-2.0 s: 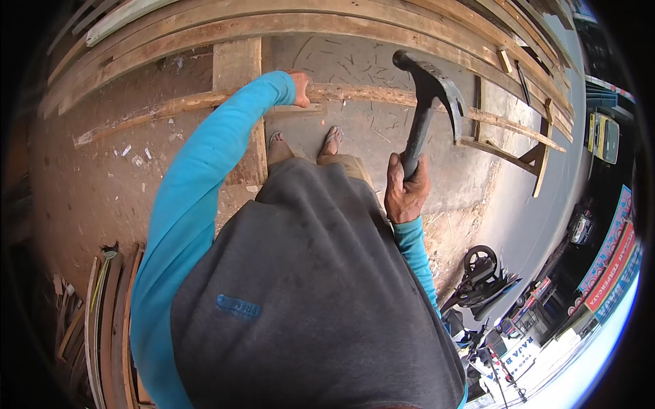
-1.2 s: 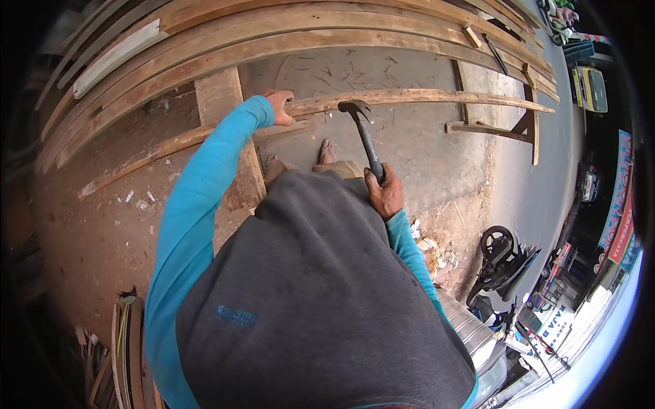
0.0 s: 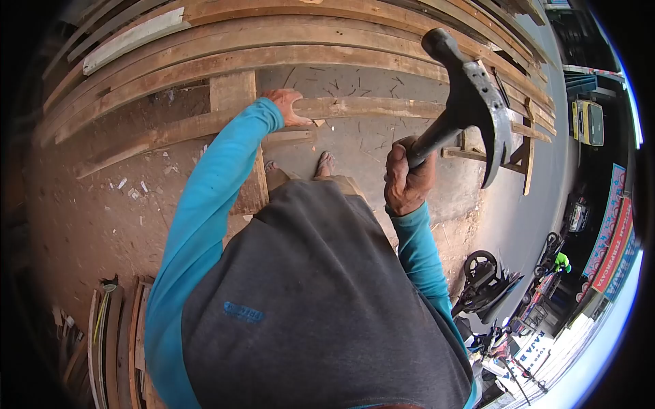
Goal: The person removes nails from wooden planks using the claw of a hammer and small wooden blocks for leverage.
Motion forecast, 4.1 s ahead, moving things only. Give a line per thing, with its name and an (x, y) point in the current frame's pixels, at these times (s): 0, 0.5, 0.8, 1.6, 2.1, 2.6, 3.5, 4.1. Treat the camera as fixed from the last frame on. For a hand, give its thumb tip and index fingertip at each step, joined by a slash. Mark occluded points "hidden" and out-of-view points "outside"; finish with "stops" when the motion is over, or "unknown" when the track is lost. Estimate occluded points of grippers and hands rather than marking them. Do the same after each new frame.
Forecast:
claw hammer: (452, 118) (529, 158) (352, 131) (362, 167) (331, 199) (306, 208) (234, 214) (243, 215)
long narrow wooden plank: (325, 107) (319, 108) (318, 107) (314, 106) (282, 117) (282, 117) (234, 139) (228, 152)
left hand: (306, 122)/(298, 97) (306, 123)/(298, 98) (305, 122)/(296, 96) (305, 124)/(298, 97) (239, 192)/(232, 185) (178, 206)/(165, 192) (129, 171)/(124, 143) (132, 175)/(127, 157)
right hand: (391, 147)/(400, 144) (428, 141)/(424, 133) (355, 158)/(368, 159) (356, 196)/(365, 204) (337, 224)/(348, 228) (313, 239)/(322, 239) (225, 241)/(237, 250) (234, 243)/(245, 253)

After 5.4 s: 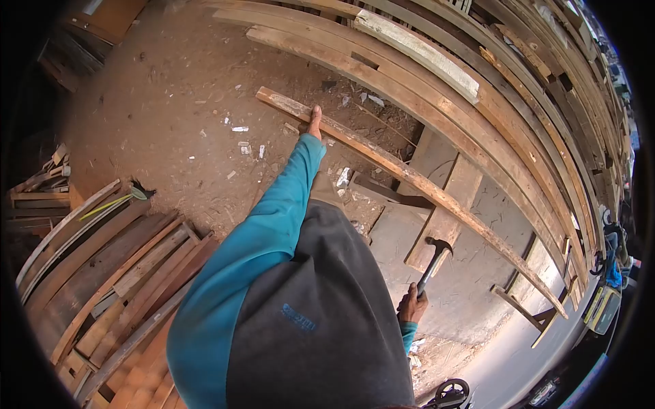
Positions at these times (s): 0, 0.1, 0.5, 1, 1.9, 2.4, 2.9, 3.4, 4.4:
claw hammer: (430, 268) (430, 262) (383, 167) (321, 97) (202, 26) (214, 23) (222, 26) (254, 52) (273, 67)
long narrow wooden plank: (440, 197) (439, 196) (416, 183) (414, 163) (401, 149) (408, 152) (417, 158) (417, 158) (406, 151)
left hand: (312, 107)/(311, 109) (321, 105)/(309, 117) (283, 117)/(308, 125) (300, 93)/(309, 100) (299, 87)/(304, 91) (314, 93)/(318, 98) (306, 106)/(324, 105) (310, 109)/(329, 108) (300, 90)/(307, 92)
right hand: (416, 282)/(410, 294) (412, 277)/(407, 289) (368, 192)/(370, 210) (310, 116)/(324, 128) (209, 30)/(218, 22) (223, 27)/(231, 19) (229, 25)/(240, 21) (266, 46)/(268, 43) (289, 61)/(290, 55)

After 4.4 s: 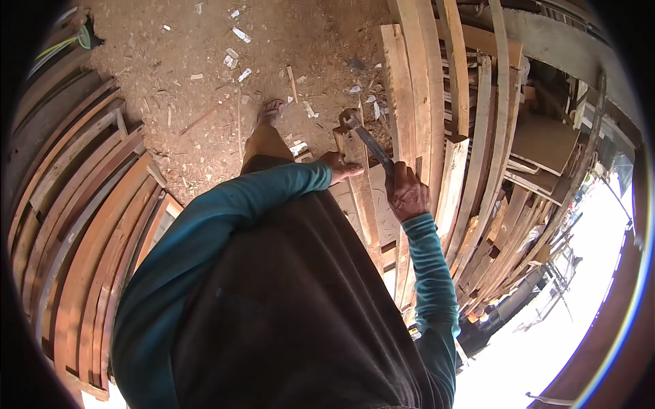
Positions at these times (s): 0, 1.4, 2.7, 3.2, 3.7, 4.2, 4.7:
claw hammer: (370, 143) (472, 125) (350, 145) (354, 137) (351, 131) (349, 142) (359, 160)
long narrow wooden plank: (372, 240) (371, 243) (357, 245) (352, 241) (352, 236) (352, 233) (357, 221)
left hand: (359, 163)/(359, 158) (366, 170)/(366, 158) (347, 178)/(347, 169) (346, 180)/(347, 167) (345, 183)/(346, 170) (345, 187)/(348, 173) (353, 182)/(351, 182)
right hand: (390, 173)/(398, 171) (408, 157)/(410, 151) (364, 178)/(372, 172) (371, 161)/(376, 163) (365, 159)/(372, 146) (361, 170)/(368, 157) (360, 186)/(369, 172)

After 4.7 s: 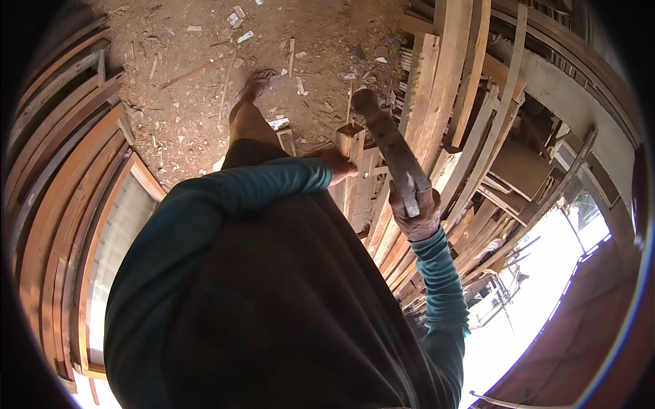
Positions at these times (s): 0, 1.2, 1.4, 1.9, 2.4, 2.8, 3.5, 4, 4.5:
claw hammer: (397, 158) (439, 152) (366, 157) (374, 160) (376, 145) (361, 154) (431, 164) (462, 175) (401, 163)
long narrow wooden plank: (347, 210) (347, 221) (345, 218) (340, 199) (340, 192) (346, 220) (356, 231) (355, 230) (352, 221)
left hand: (350, 170)/(346, 170) (356, 166)/(351, 148) (354, 168)/(351, 152) (351, 172)/(346, 153) (349, 174)/(350, 154) stops
right hand: (392, 182)/(406, 172) (401, 183)/(400, 185) (358, 184)/(362, 189) (357, 186)/(359, 195) (358, 177)/(361, 183) (370, 189)/(375, 190) (398, 186)/(400, 191) (418, 189)/(413, 193) (377, 186)/(377, 197)

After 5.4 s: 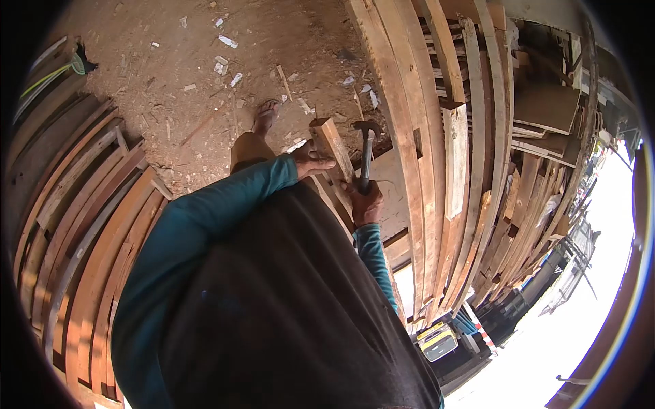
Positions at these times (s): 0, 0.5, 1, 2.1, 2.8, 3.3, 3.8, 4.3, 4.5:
claw hammer: (366, 155) (358, 119) (321, 103) (339, 33) (323, 120) (409, 226) (403, 275) (418, 279) (406, 224)
long narrow wooden plank: (349, 182) (351, 225) (341, 206) (340, 206) (346, 221) (375, 244) (391, 283) (391, 281) (389, 264)
left hand: (334, 163)/(337, 151) (331, 155)/(327, 155) (334, 159)/(328, 164) (333, 162)/(331, 165) (333, 164)/(331, 162) (341, 160)/(338, 153) (322, 164)/(340, 129) (315, 151)/(336, 124) (317, 149)/(338, 128)
right hand: (344, 183)/(358, 185) (365, 158)/(373, 156) (361, 117)/(351, 95) (361, 78)/(360, 48) (354, 142)/(353, 115) (428, 245)/(407, 212) (397, 278)/(409, 265) (427, 277)/(426, 275) (420, 224)/(414, 228)

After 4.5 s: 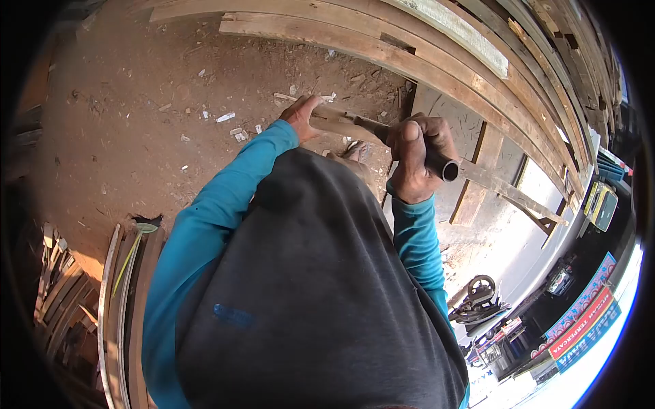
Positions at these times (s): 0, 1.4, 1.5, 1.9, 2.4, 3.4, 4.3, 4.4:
claw hammer: (391, 136) (415, 153) (362, 154) (410, 171) (445, 180) (458, 184) (480, 203) (480, 198)
long narrow wooden plank: (473, 172) (480, 178) (482, 177) (490, 185) (488, 185) (498, 190) stops
left hand: (323, 132)/(321, 102) (298, 114)/(314, 90) (336, 133)/(338, 107) (339, 135)/(343, 109) (342, 137)/(344, 107) (349, 136)/(354, 115) (350, 142)/(354, 116) (347, 143)/(352, 116)
right hand: (406, 123)/(407, 132) (432, 124)/(415, 135) (435, 139)/(418, 148) (397, 150)/(401, 163) (487, 160)/(473, 147) (498, 138)/(472, 151) (527, 180)/(502, 183) (529, 171)/(504, 176)

